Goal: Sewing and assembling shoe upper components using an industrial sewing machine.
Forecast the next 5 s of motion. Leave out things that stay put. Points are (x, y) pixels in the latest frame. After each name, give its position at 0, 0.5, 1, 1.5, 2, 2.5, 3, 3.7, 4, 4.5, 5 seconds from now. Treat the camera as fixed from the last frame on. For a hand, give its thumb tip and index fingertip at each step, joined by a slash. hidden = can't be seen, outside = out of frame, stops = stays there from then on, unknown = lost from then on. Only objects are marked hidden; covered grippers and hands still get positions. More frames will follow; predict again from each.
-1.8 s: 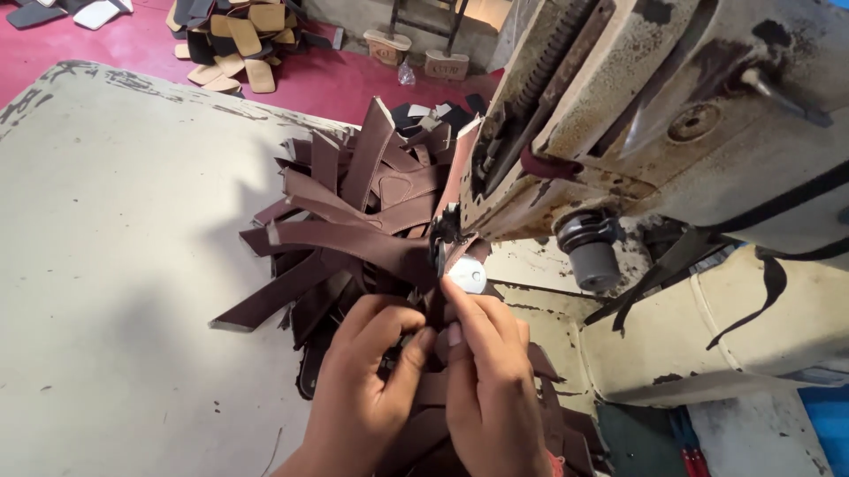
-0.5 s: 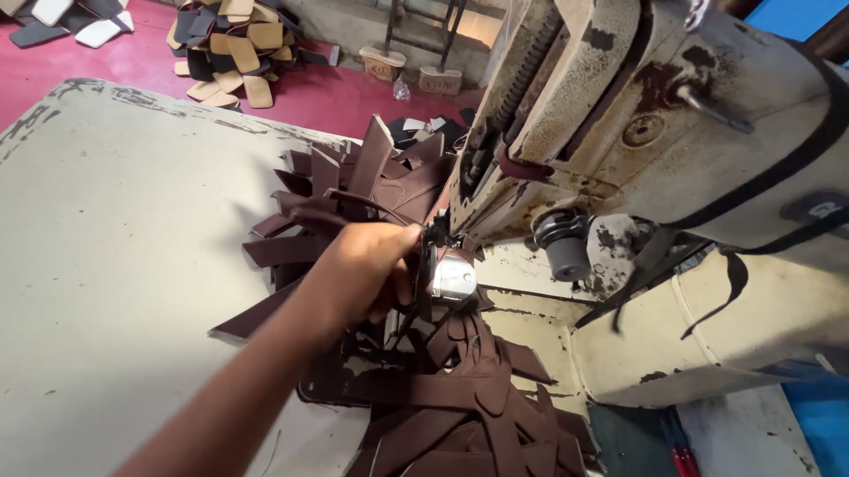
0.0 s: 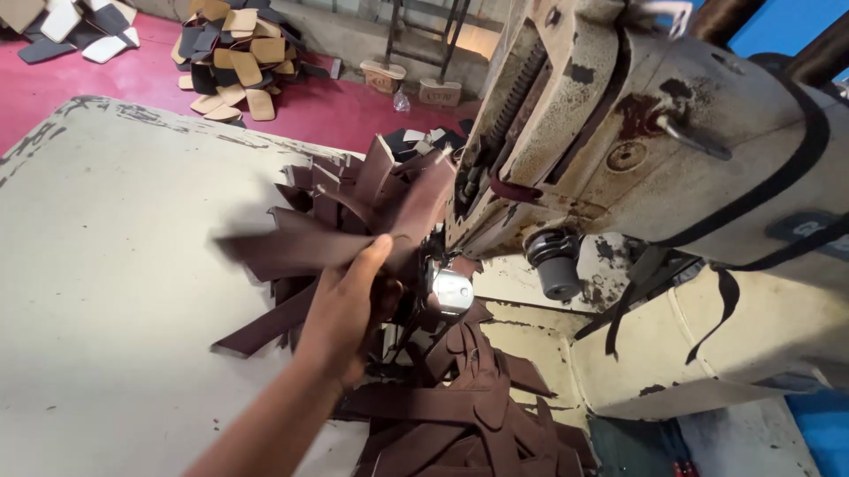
brown Y-shaped sandal strap: (374, 248) (354, 268) (364, 256) (403, 215) (307, 289) (346, 287) (349, 318) (378, 314) stops
shiny metal bobbin cover: (452, 291) (452, 291) (452, 291) (452, 291) (452, 291) (452, 291) (452, 291) (478, 290) (480, 293) (488, 278) (479, 268)
left hand: (394, 238)/(389, 257) (356, 266)/(404, 260) (345, 224)/(378, 266) (382, 196)/(414, 221) (304, 269)/(329, 297) (367, 289)/(390, 304) (373, 348)/(377, 334) (368, 385)/(344, 341) (363, 413)/(359, 389) (378, 412)/(378, 391) (382, 412)/(380, 391)

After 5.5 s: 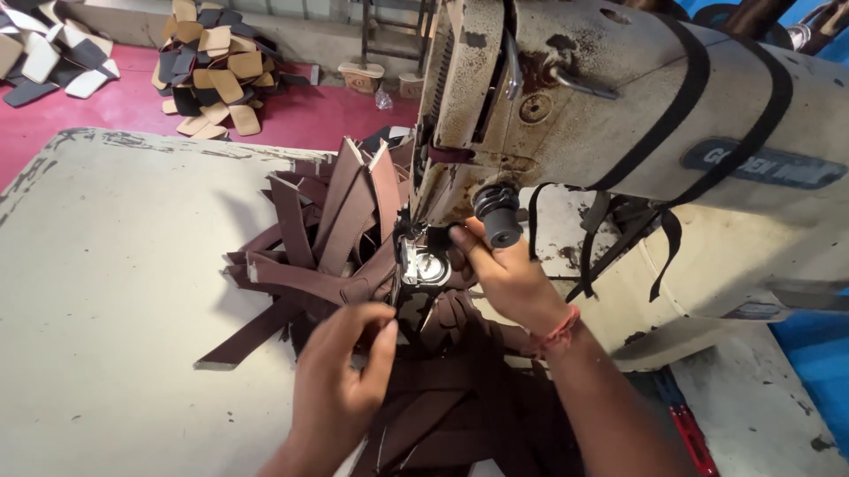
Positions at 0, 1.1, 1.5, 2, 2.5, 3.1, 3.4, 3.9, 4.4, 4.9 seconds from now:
small metal bobbin: (431, 269) (431, 269) (391, 268) (395, 341) (451, 380) (454, 380) (469, 369) (476, 362) (466, 368) (468, 371)
left hand: (389, 337)/(389, 320) (423, 275)/(418, 235) (411, 279)/(412, 262) (411, 367)/(392, 332) (429, 413)/(437, 377) (431, 390)/(436, 397) (399, 367)/(413, 376) (348, 336)/(359, 342) (203, 308)/(219, 314) (445, 392)/(453, 394)
right hand: (461, 239)/(452, 241) (469, 316)/(472, 317) (468, 313)/(462, 296) (463, 355)/(452, 339) (455, 390)/(446, 371) (439, 408)/(444, 370) (459, 395)/(456, 365) (468, 387)/(462, 349) (456, 399)/(452, 365) (462, 403)/(468, 366)

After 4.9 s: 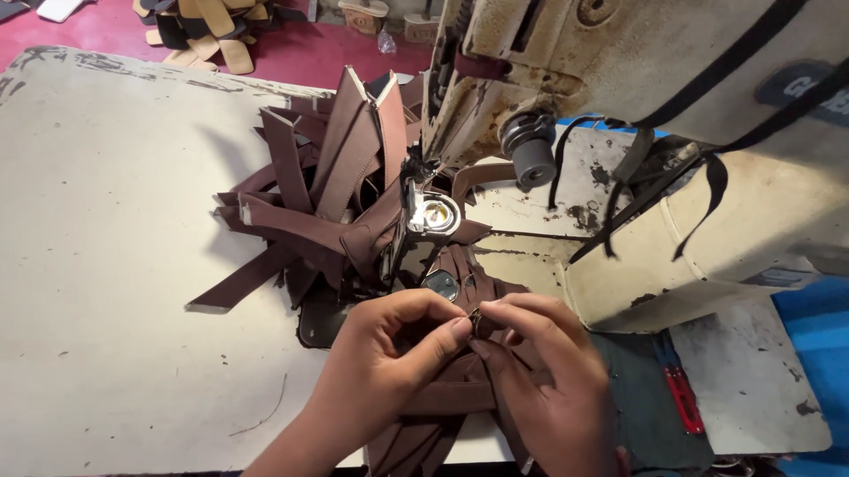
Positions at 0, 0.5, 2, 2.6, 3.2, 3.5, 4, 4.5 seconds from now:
small metal bobbin: (476, 323) (472, 330) (485, 315) (478, 320) (461, 336) (473, 326) (490, 316) (476, 324)
left hand: (462, 335)/(469, 338) (448, 339)/(452, 343) (384, 278)/(392, 298) (448, 329)/(448, 337) (416, 299)/(430, 315) (395, 307)/(406, 320) (361, 276)/(371, 285) (449, 327)/(452, 337)
right hand: (477, 349)/(487, 311) (473, 354)/(469, 317) (481, 342)/(481, 300) (476, 350)/(472, 311) (463, 366)/(460, 327) (472, 355)/(474, 316) (487, 340)/(489, 309) (473, 347)/(472, 313)

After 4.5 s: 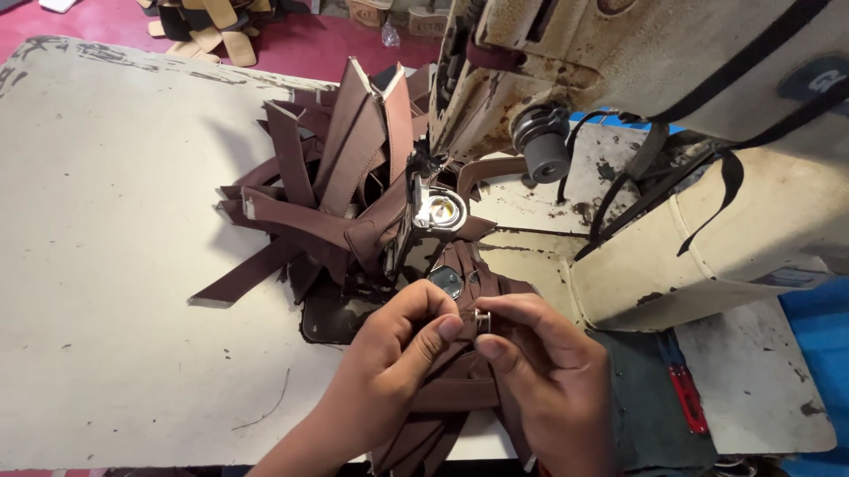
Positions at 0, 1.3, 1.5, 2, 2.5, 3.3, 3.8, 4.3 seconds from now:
small metal bobbin: (483, 322) (483, 324) (493, 322) (477, 344) (496, 316) (444, 188) stops
left hand: (455, 325)/(459, 335) (319, 286)/(348, 297) (319, 290)/(338, 303) (221, 224)/(229, 237) (271, 272)/(269, 249) (428, 369)/(473, 341) (412, 263)/(420, 226) (452, 262)/(467, 216)
right hand: (479, 346)/(479, 311) (478, 356)/(483, 318) (493, 348)/(490, 311) (485, 371)/(479, 334) (496, 346)/(498, 300) (468, 217)/(452, 201) (489, 236)/(484, 244) (475, 328)/(465, 344)

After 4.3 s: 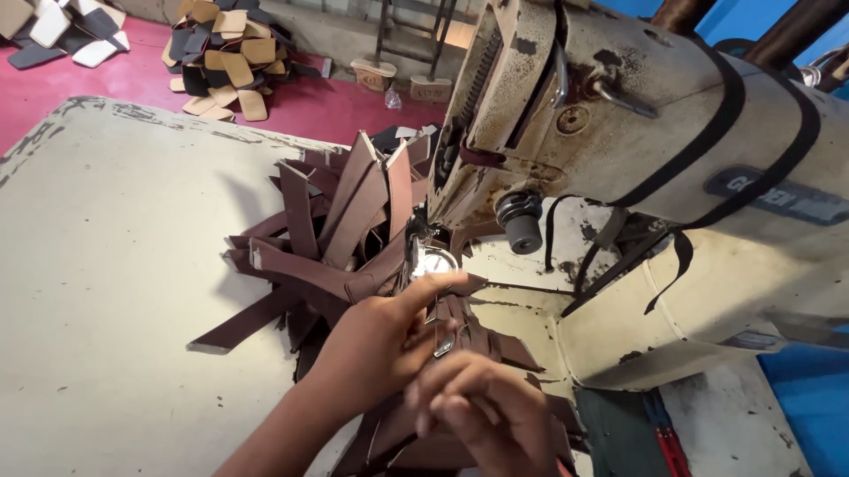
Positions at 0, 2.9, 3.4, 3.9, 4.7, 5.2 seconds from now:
shiny metal bobbin cover: (444, 342) (444, 342) (444, 342) (444, 339) (443, 337) (458, 267)
left hand: (440, 328)/(453, 287) (405, 308)/(398, 309) (413, 326)/(414, 312) (400, 294)/(411, 301) (380, 240)/(365, 255) (360, 257)/(354, 246)

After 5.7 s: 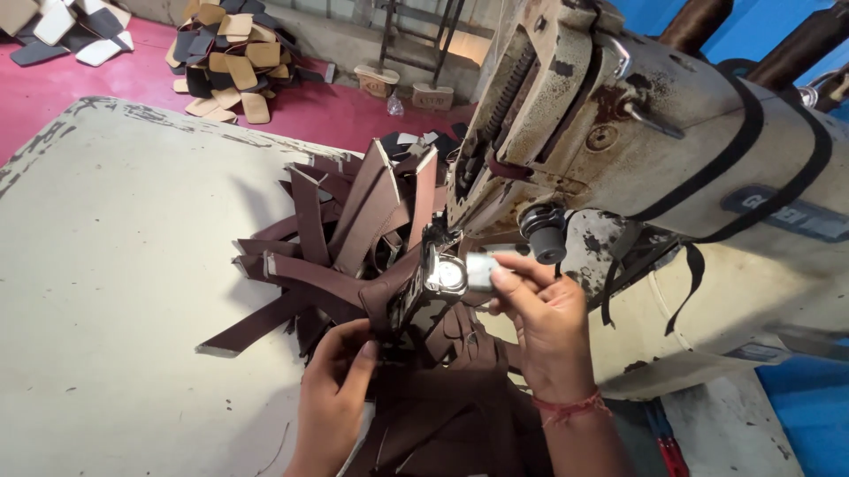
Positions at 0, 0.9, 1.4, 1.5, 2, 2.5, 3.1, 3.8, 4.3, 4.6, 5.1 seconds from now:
brown Y-shaped sandal strap: (373, 295) (373, 295) (383, 264) (396, 257) (419, 239) (414, 245) (410, 248) (397, 234) stops
shiny metal bobbin cover: (482, 272) (447, 270) stops
brown Y-shaped sandal strap: (464, 387) (464, 387) (464, 387) (464, 387) (464, 387) (464, 387) (464, 387) (483, 388) (468, 360) (422, 380) (420, 361)
left hand: (373, 351)/(374, 329) (365, 331)/(374, 320) (384, 295)/(402, 292) (394, 276)/(415, 284) (419, 267)/(436, 277) (417, 316)/(412, 306) (421, 308)/(420, 277) (407, 298)/(411, 274) (464, 372)/(464, 346) (425, 325)/(428, 358) (429, 294)/(432, 326)
right hand: (500, 277)/(493, 258) (465, 239)/(461, 239) (422, 313)/(422, 294) (442, 310)/(451, 266) (444, 280)/(447, 258) (444, 274)/(448, 269) (451, 266)/(448, 261) (489, 412)/(502, 387) (484, 406)/(475, 375) (450, 431)/(445, 397) (440, 400)/(435, 372)

